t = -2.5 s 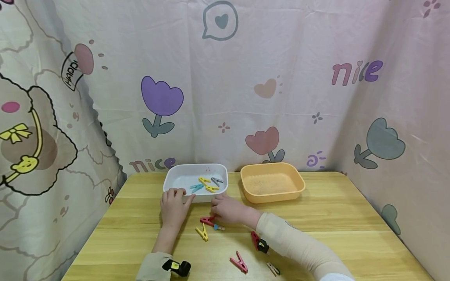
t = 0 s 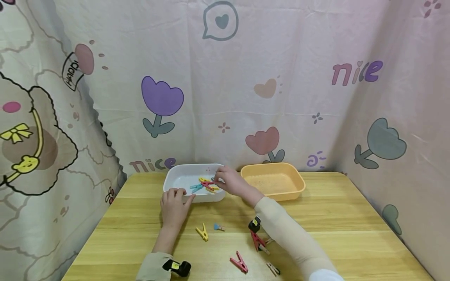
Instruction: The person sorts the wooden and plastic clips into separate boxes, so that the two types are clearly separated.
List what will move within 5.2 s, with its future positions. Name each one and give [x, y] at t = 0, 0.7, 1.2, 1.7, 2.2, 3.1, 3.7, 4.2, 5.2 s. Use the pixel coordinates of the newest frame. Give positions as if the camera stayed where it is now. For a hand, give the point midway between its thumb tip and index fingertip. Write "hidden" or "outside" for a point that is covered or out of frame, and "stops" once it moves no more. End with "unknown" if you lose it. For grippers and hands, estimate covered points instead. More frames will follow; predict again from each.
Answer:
red plastic clip: [208, 183] [199, 172] [197, 166] [194, 181] stops
right hand: [210, 184] [200, 172] [197, 166] [192, 164] [193, 164] [199, 172] [204, 189] [205, 207] [199, 228]

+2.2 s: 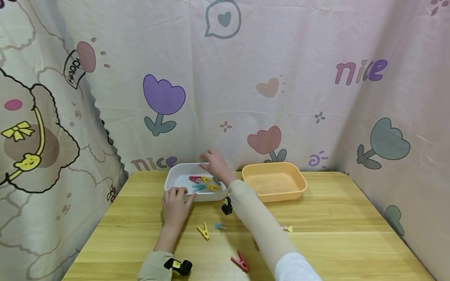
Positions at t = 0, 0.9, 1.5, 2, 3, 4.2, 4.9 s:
yellow plastic clip: [204, 232] [204, 232] [204, 232] [204, 232] [204, 231] [206, 219] [210, 198]
right hand: [194, 163] [200, 171] [206, 188] [206, 206] [200, 227] [205, 218] [210, 197]

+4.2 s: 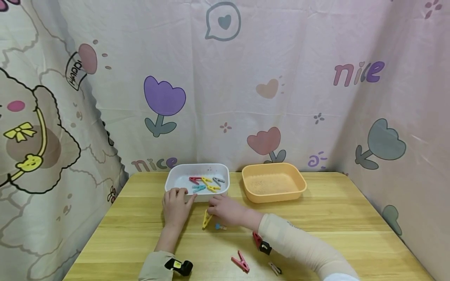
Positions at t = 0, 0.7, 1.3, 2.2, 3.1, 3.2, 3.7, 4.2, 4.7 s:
yellow plastic clip: [207, 219] [210, 198] [210, 183] [200, 174] [190, 169] [190, 169] [185, 171] [190, 185] [190, 185]
right hand: [205, 219] [210, 197] [210, 183] [198, 175] [188, 170] [188, 170] [183, 172] [180, 173] [188, 174]

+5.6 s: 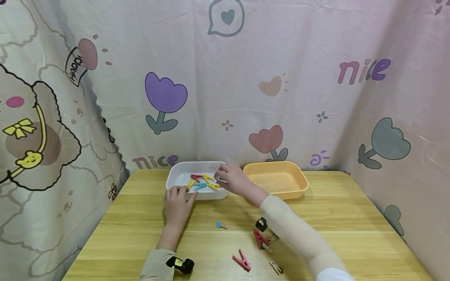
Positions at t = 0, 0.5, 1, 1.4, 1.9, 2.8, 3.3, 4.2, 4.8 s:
red plastic clip: [260, 239] [260, 239] [260, 239] [260, 239] [260, 239] [259, 241] [262, 237] [246, 212] [223, 184]
right hand: [211, 181] [231, 187] [251, 204] [259, 218] [259, 237] [261, 244] [263, 238] [248, 213] [224, 184]

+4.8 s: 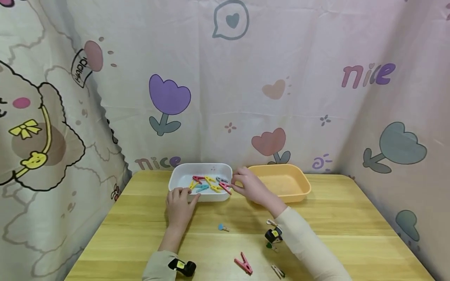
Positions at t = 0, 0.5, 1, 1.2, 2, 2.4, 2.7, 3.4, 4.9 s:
red plastic clip: [226, 187] [208, 174] [194, 174] [193, 173] [185, 169] [185, 182] stops
right hand: [226, 188] [206, 174] [192, 174] [190, 172] [182, 168] [180, 169] [180, 168] [193, 174] [228, 208]

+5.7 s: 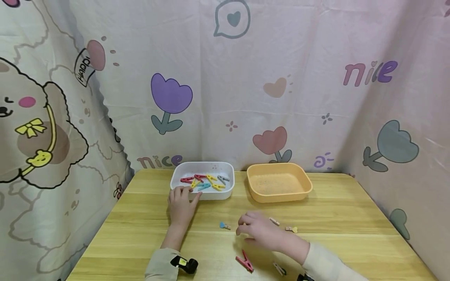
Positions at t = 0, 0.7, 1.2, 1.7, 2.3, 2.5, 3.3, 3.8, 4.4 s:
red plastic clip: [245, 262] [243, 264] [238, 261] [236, 258] [232, 246] [231, 231] [228, 193] [227, 180] [222, 170]
right hand: [236, 241] [237, 258] [235, 258] [235, 255] [232, 240] [232, 229] [229, 194] [228, 182] [223, 172]

